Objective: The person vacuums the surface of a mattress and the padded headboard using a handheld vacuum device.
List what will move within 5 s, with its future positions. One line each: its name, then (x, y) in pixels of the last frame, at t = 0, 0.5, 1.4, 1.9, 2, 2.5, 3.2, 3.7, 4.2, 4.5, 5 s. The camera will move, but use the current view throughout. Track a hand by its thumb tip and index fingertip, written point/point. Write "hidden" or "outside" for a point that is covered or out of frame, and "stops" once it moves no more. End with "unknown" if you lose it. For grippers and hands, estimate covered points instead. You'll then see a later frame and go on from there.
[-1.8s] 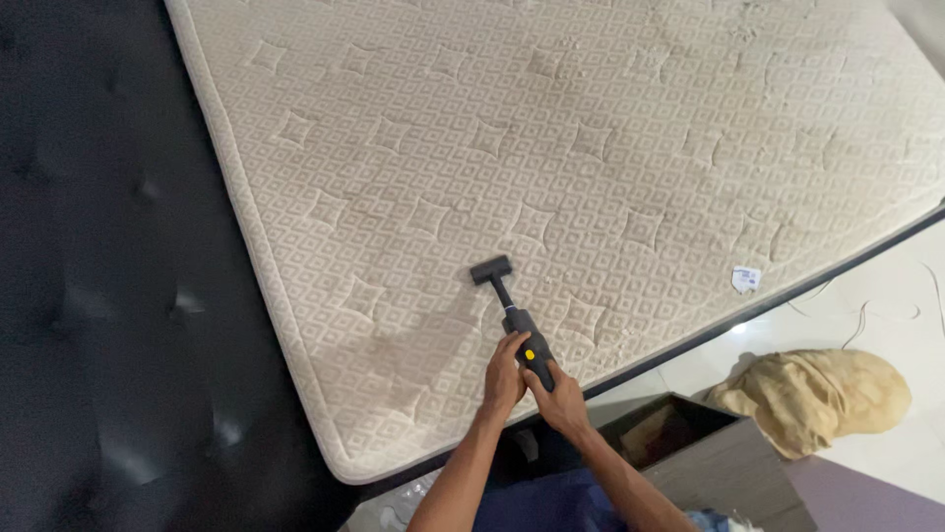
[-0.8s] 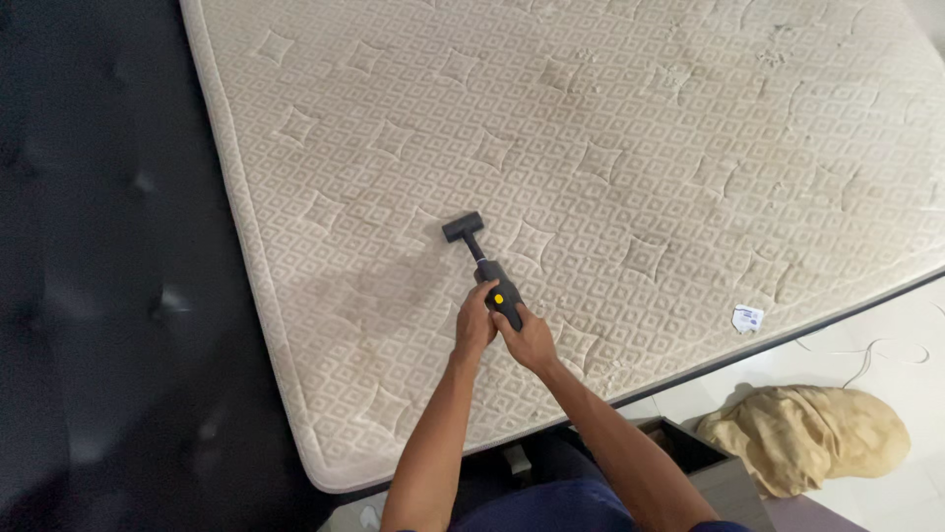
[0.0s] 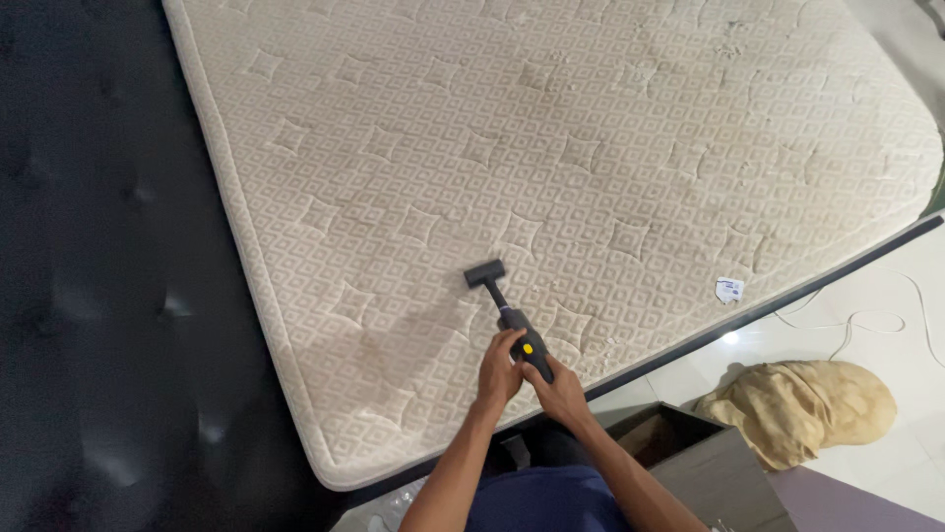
black handheld vacuum with yellow button: (514, 321) (507, 296) (481, 244) (508, 297) (513, 306) (518, 317) (475, 228) (481, 244) (515, 315) (525, 326) (501, 278)
left hand: (522, 355)/(522, 329) (516, 333)/(516, 308) (489, 280)/(488, 254) (516, 332)/(515, 305) (520, 342)/(520, 315) (527, 355)/(527, 327) (483, 261)/(481, 237) (488, 277)/(486, 252) (523, 350)/(521, 324) (536, 361)/(534, 335) (508, 313)/(506, 288)
right hand: (525, 366)/(537, 368) (519, 341)/(532, 343) (491, 283)/(505, 288) (519, 341)/(531, 344) (524, 352)/(537, 355) (532, 365)/(542, 366) (486, 265)/(494, 270) (490, 278)/(501, 285) (526, 361)/(535, 363) (542, 374)/(552, 376) (509, 319)/(522, 319)

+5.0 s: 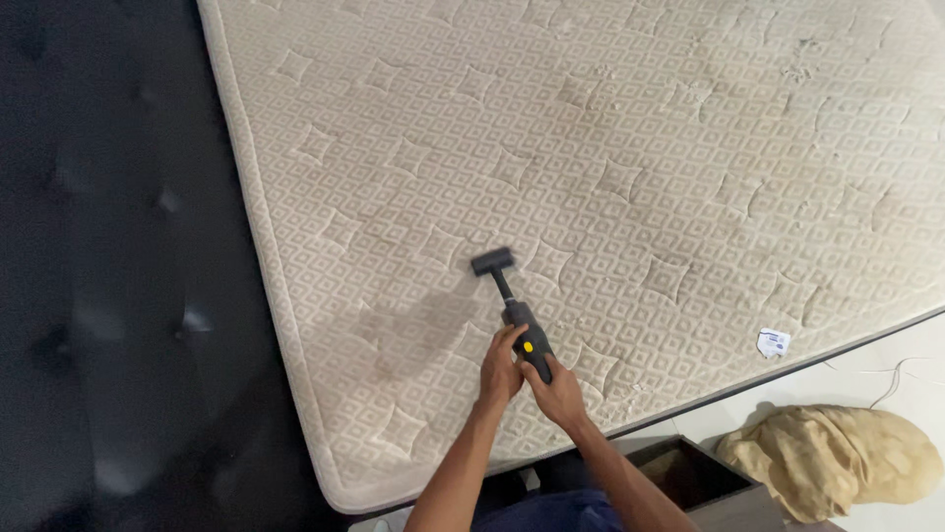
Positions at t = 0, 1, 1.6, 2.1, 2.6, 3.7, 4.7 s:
black handheld vacuum with yellow button: (518, 315) (510, 305) (532, 381) (524, 361) (508, 299) (512, 365) (503, 331)
left hand: (523, 351)/(523, 325) (513, 341)/(513, 314) (538, 420)/(538, 392) (534, 401)/(532, 373) (517, 338)/(514, 310) (518, 401)/(515, 374) (510, 369)/(508, 342)
right hand: (524, 363)/(538, 360) (513, 352)/(532, 349) (542, 439)/(551, 434) (538, 416)/(547, 418) (519, 349)/(531, 351) (515, 422)/(527, 422) (508, 384)/(519, 386)

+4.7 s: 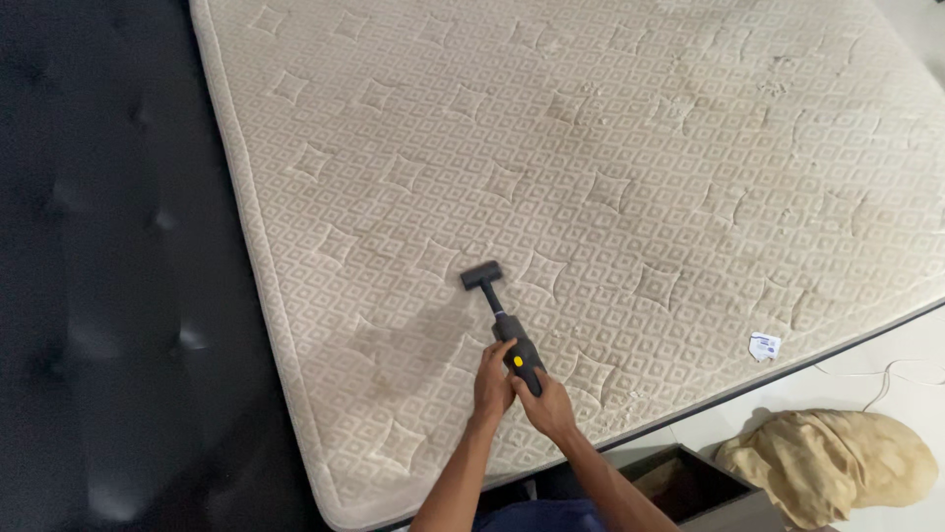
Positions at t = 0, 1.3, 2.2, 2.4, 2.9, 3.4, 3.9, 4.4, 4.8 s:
black handheld vacuum with yellow button: (508, 328) (536, 359) (528, 332) (524, 306) (521, 295) (533, 350) (547, 395) (537, 355) (529, 305)
left hand: (515, 366)/(513, 340) (545, 398)/(542, 371) (536, 370)/(535, 342) (531, 342)/(529, 315) (530, 333)/(527, 307) (540, 386)/(538, 360) (554, 437)/(553, 409) (541, 394)/(541, 365) (533, 342)/(533, 314)
right hand: (515, 378)/(525, 381) (548, 414)/(556, 410) (539, 382)/(547, 387) (534, 350)/(542, 353) (534, 345)/(538, 343) (543, 402)/(550, 400) (556, 458)/(564, 451) (544, 408)/(558, 404) (539, 353)/(551, 353)

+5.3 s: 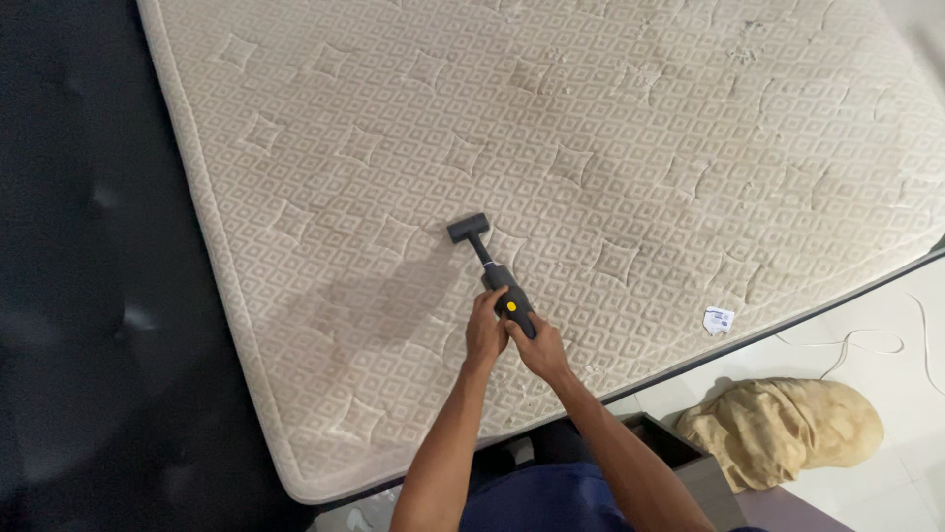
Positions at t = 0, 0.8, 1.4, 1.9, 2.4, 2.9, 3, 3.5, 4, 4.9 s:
black handheld vacuum with yellow button: (499, 276) (551, 388) (551, 365) (534, 313) (520, 266) (534, 293) (538, 306) (556, 357) (541, 326) (523, 250)
left hand: (506, 312)/(503, 287) (557, 427)/(558, 400) (558, 404)/(558, 377) (540, 351)/(540, 324) (522, 302)/(524, 277) (537, 330)/(537, 304) (542, 343)/(543, 316) (568, 393)/(564, 367) (550, 364)/(549, 337) (530, 287)/(529, 260)
right hand: (510, 323)/(520, 329) (560, 447)/(566, 438) (560, 422)/(567, 417) (545, 362)/(550, 368) (526, 311)/(541, 316) (541, 341)/(549, 346) (547, 354)/(563, 347) (570, 413)/(574, 411) (554, 379)/(561, 381) (537, 292)/(547, 292)

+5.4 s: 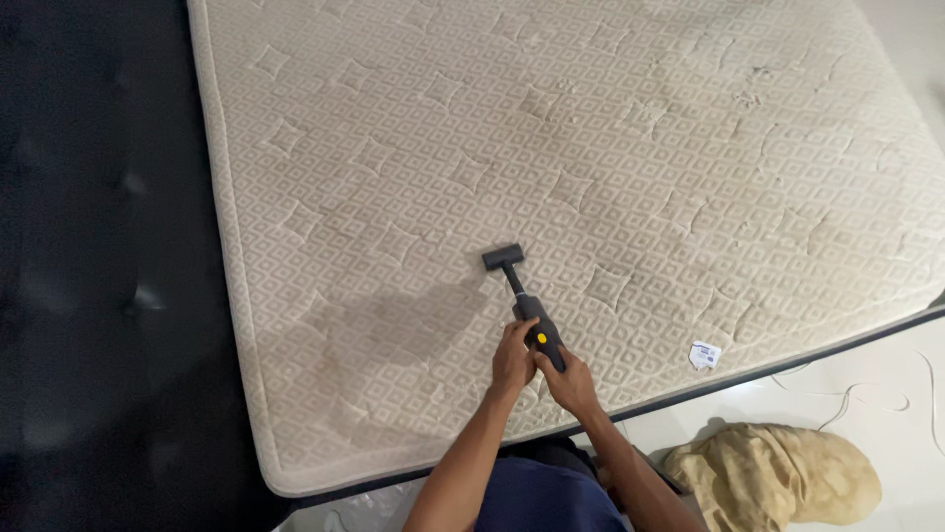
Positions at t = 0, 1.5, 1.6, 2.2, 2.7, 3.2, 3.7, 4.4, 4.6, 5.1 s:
black handheld vacuum with yellow button: (530, 307) (508, 239) (512, 242) (537, 327) (544, 350) (527, 299) (505, 243) (532, 303) (536, 331) (535, 325)
left hand: (536, 344)/(535, 318) (510, 270)/(517, 248) (512, 272)/(519, 251) (542, 362)/(546, 338) (549, 388)/(554, 362) (530, 332)/(536, 310) (505, 273)/(511, 252) (535, 340)/(539, 315) (543, 364)/(546, 340) (544, 360)/(546, 336)
right hand: (539, 354)/(546, 356) (517, 275)/(525, 281) (521, 279)/(526, 283) (547, 376)/(550, 378) (554, 403)/(558, 400) (537, 344)/(540, 344) (509, 281)/(520, 289) (539, 348)/(545, 350) (547, 379)/(549, 380) (546, 374)/(552, 379)

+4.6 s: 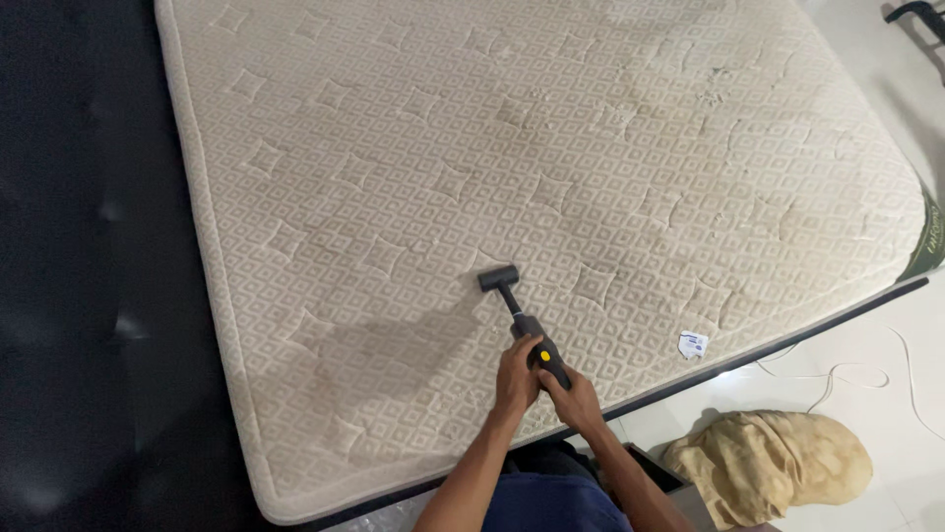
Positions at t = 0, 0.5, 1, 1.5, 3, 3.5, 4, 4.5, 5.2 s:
black handheld vacuum with yellow button: (529, 328) (528, 323) (500, 256) (498, 257) (490, 266) (484, 257) (517, 331) (513, 325) (468, 245)
left hand: (538, 361)/(539, 337) (538, 356)/(539, 333) (505, 288)/(507, 266) (503, 290)/(505, 268) (494, 295)/(496, 274) (488, 288)/(492, 267) (529, 366)/(528, 342) (522, 362)/(522, 337) (474, 276)/(475, 256)
right hand: (543, 373)/(545, 375) (541, 370)/(547, 375) (511, 293)/(519, 298) (509, 296)/(518, 296) (498, 300)/(510, 297) (497, 289)/(503, 298) (537, 371)/(539, 377) (529, 366)/(532, 375) (477, 273)/(487, 280)

